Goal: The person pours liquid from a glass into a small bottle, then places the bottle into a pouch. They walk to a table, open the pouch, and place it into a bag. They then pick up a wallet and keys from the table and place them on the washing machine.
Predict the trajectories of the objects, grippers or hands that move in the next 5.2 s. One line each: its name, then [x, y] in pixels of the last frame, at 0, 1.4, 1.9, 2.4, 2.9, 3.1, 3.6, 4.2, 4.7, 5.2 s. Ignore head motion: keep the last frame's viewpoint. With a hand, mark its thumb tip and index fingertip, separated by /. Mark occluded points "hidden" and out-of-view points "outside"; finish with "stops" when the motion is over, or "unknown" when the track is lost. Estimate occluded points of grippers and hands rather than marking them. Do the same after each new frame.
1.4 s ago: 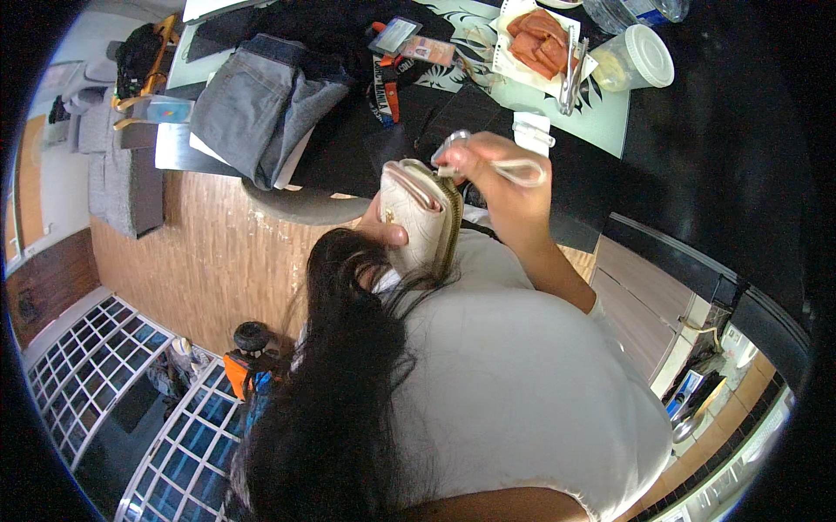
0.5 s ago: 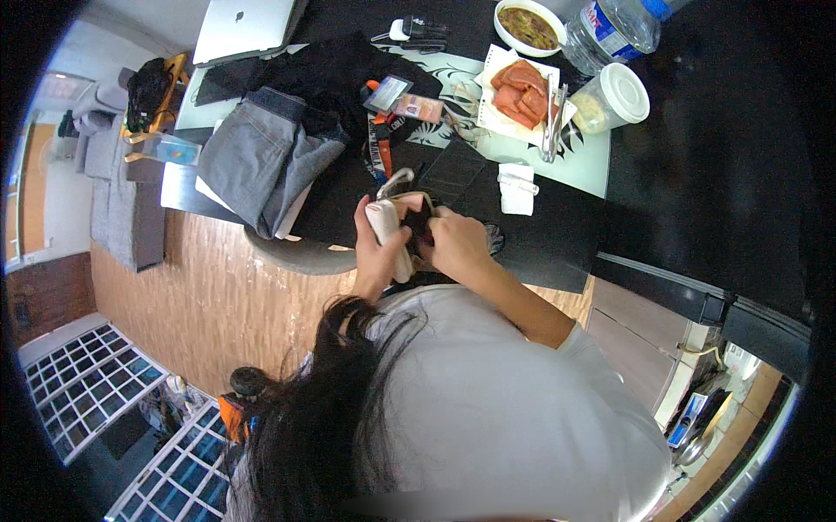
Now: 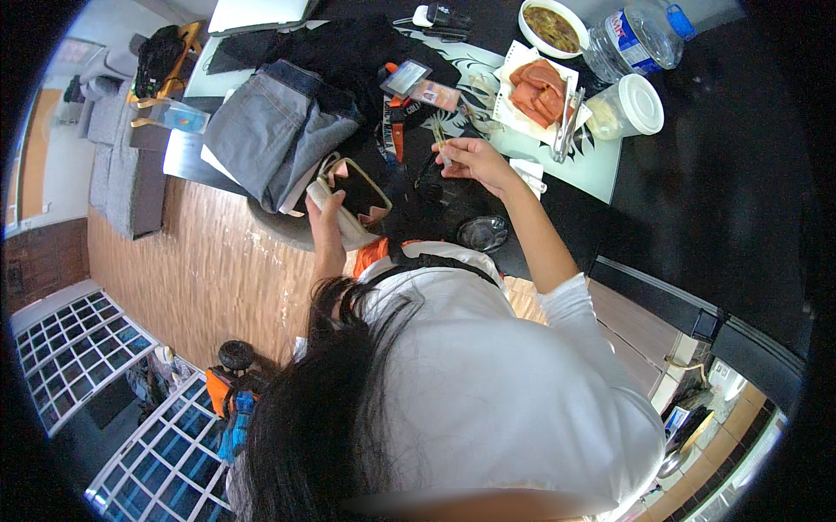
cream zip wallet: [350, 205] [376, 192] [372, 199] [428, 260] [414, 245] [397, 213] [299, 174] [352, 174] [342, 187] [342, 187]
small vial of yellow liquid: [441, 146] [435, 129] [435, 129] [435, 129] [435, 129] [435, 129] hidden hidden hidden hidden
clear drinking glass: [482, 234] [482, 234] [482, 234] [482, 234] [482, 234] [482, 234] [482, 234] [467, 227] [499, 208] [514, 218]
folded gray jeans and white cloth stack: [278, 133] [278, 133] [278, 133] [278, 133] [278, 133] [278, 133] [278, 133] [278, 133] [278, 133] [270, 150]
left hand: [338, 194]/[323, 181] [343, 178]/[371, 156] [357, 206]/[385, 183] [426, 280]/[445, 236] [428, 270]/[435, 224] [423, 244]/[407, 191] [262, 178]/[280, 135] [364, 172]/[332, 148] [330, 179]/[312, 159] [255, 175]/[264, 175]
right hand: [443, 146]/[434, 148] [411, 199]/[412, 175] [427, 225]/[411, 215] [415, 178]/[396, 206] [463, 191]/[458, 198] [469, 202]/[462, 211] [399, 224]/[384, 247] [474, 246]/[480, 201] [489, 220]/[511, 181] [355, 80]/[354, 68]

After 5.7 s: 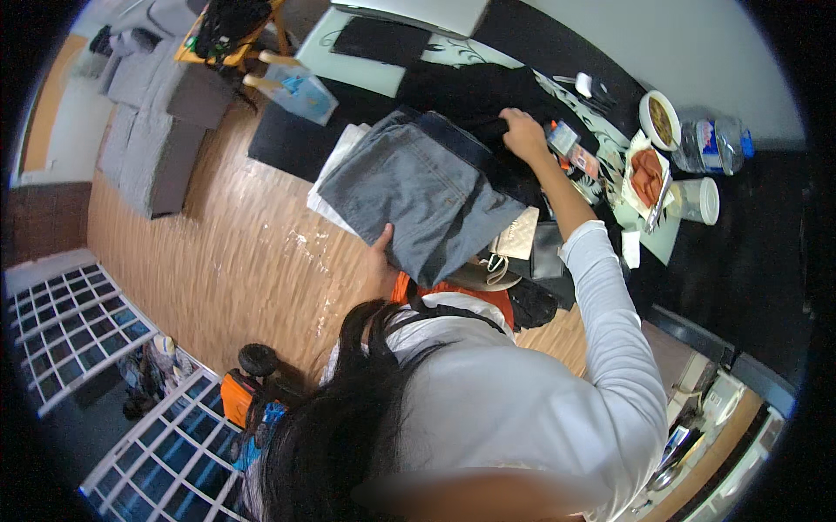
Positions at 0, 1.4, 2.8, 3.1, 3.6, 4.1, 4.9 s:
folded gray jeans and white cloth stack: [415, 193] [385, 158] [419, 515] outside outside outside outside
black garment: [473, 102] [388, 234] [439, 509] outside outside outside outside
orange lanyard with ID cards: [571, 147] [493, 110] hidden hidden hidden hidden hidden
left hand: [391, 226]/[397, 222] [347, 258]/[359, 247] [449, 517]/[451, 515] outside outside outside outside
right hand: [508, 132]/[503, 112] [504, 160]/[504, 148] [379, 414]/[378, 410] [353, 452]/[354, 449] [363, 456]/[365, 455] outside outside

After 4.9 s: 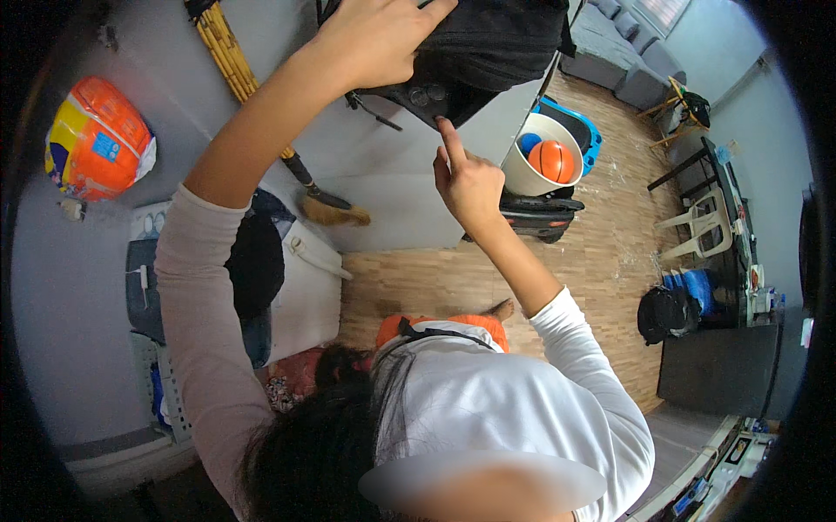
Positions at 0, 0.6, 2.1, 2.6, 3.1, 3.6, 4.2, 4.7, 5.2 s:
black sling bag: [470, 52] [466, 48] [442, 61] [463, 62] [450, 54] [452, 62] [447, 61] [444, 60] [446, 52]
left hand: [415, 48]/outside [391, 63]/[457, 10] [398, 63]/[453, 12] [408, 81]/[456, 24] [423, 71]/[423, 17] [411, 54]/[419, 11] [410, 71]/[424, 18] [387, 53]/[408, 1] [384, 53]/[440, 5]
right hand: [445, 159]/[443, 123] [401, 113]/[398, 115] [501, 73]/[476, 112] [328, 151]/[334, 170] [588, 83]/[551, 83] [451, 144]/[464, 125] [433, 112]/[433, 90] [430, 127]/[434, 134] [396, 83]/[396, 81]

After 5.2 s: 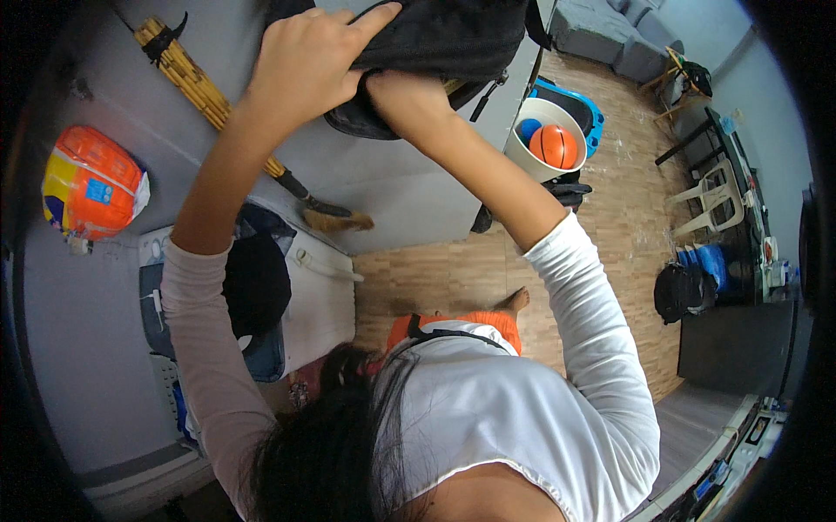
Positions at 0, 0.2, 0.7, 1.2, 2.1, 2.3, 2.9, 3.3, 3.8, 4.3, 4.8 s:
black sling bag: [418, 52] [415, 53] [412, 60] [397, 54] [404, 50] [409, 52] [425, 62] [425, 66] [402, 45] [366, 19] hidden
small bunch of coins: hidden hidden hidden hidden hidden hidden [526, 106] [491, 108] [614, 225] [646, 269] [724, 234]
left hand: [351, 63]/[402, 3] [352, 60]/[402, 0] [367, 56]/[410, 22] [366, 104]/[370, 93] [380, 90]/[380, 87] [374, 107]/[378, 91] [419, 133]/[403, 146] [531, 37]/[484, 1] [525, 36]/[455, 5] [578, 231]/[569, 243] [689, 170]/[682, 176]
right hand: [374, 89]/[374, 87] [361, 90]/[361, 85] [407, 136]/[409, 122] [414, 118]/[411, 111] [427, 125]/[429, 121] [439, 129]/[436, 123] [527, 113]/[521, 103] [484, 127]/[479, 109] [321, 237]/[319, 229] [649, 266]/[642, 272] [726, 231]/[724, 229]

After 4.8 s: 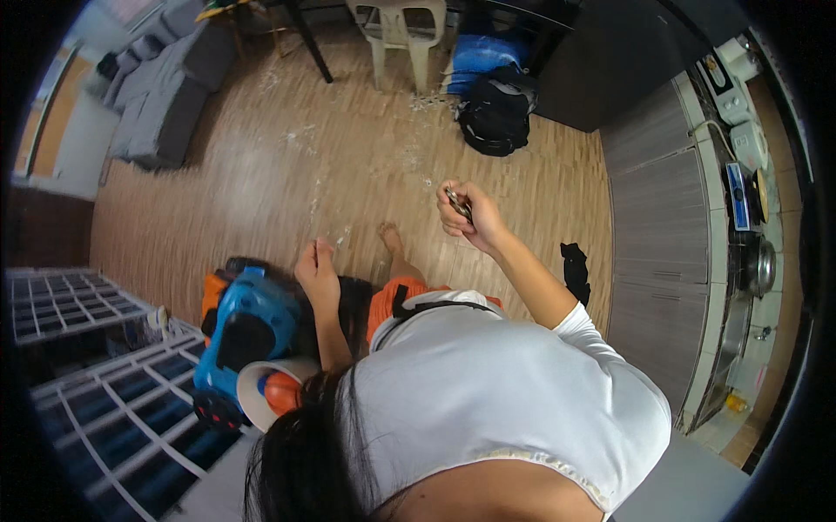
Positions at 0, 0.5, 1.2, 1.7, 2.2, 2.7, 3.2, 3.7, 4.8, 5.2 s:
small bunch of coins: [458, 204] [463, 44] hidden hidden hidden hidden hidden hidden hidden hidden
left hand: [319, 237]/[329, 251] [351, 11]/[348, 25] outside outside outside outside outside outside outside outside
right hand: [455, 186]/[450, 201] [462, 31]/[462, 41] outside/[467, 0] outside outside outside outside outside outside/[481, 0] outside

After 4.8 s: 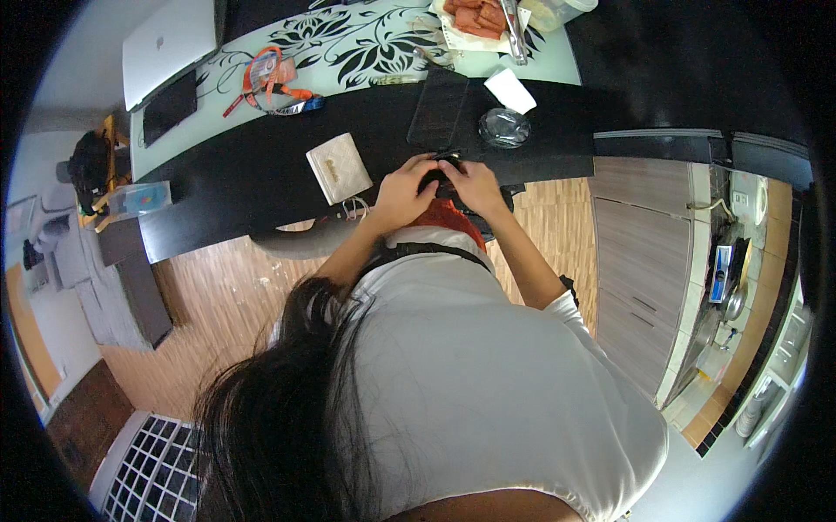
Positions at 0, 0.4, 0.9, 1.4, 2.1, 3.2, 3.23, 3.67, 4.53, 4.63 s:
black zip pouch: [440, 177] [406, 180] [305, 168] [246, 179] [265, 187] [318, 149] [321, 151] [330, 165] [334, 178] [339, 172]
small vial of yellow liquid: [396, 78] [396, 78] [396, 78] [396, 78] [395, 69] [342, 154] [338, 157] [361, 174] [336, 187] [350, 194]
left hand: [431, 184]/[432, 161] [391, 160]/[408, 156] [286, 159]/[298, 153] [243, 174]/[232, 161] [234, 171]/[265, 169] [328, 147]/[306, 131] [328, 148]/[308, 132] [327, 168]/[311, 133] [329, 169]/[319, 135] [346, 170]/[318, 135]
right hand: [451, 164]/[461, 170] [425, 155]/[422, 163] [365, 207]/[351, 183] [379, 221]/[375, 199] [389, 80]/[388, 71] [344, 165]/[329, 145] [342, 171]/[330, 148] [349, 180]/[348, 160] [346, 176]/[337, 157] [352, 177]/[353, 162]

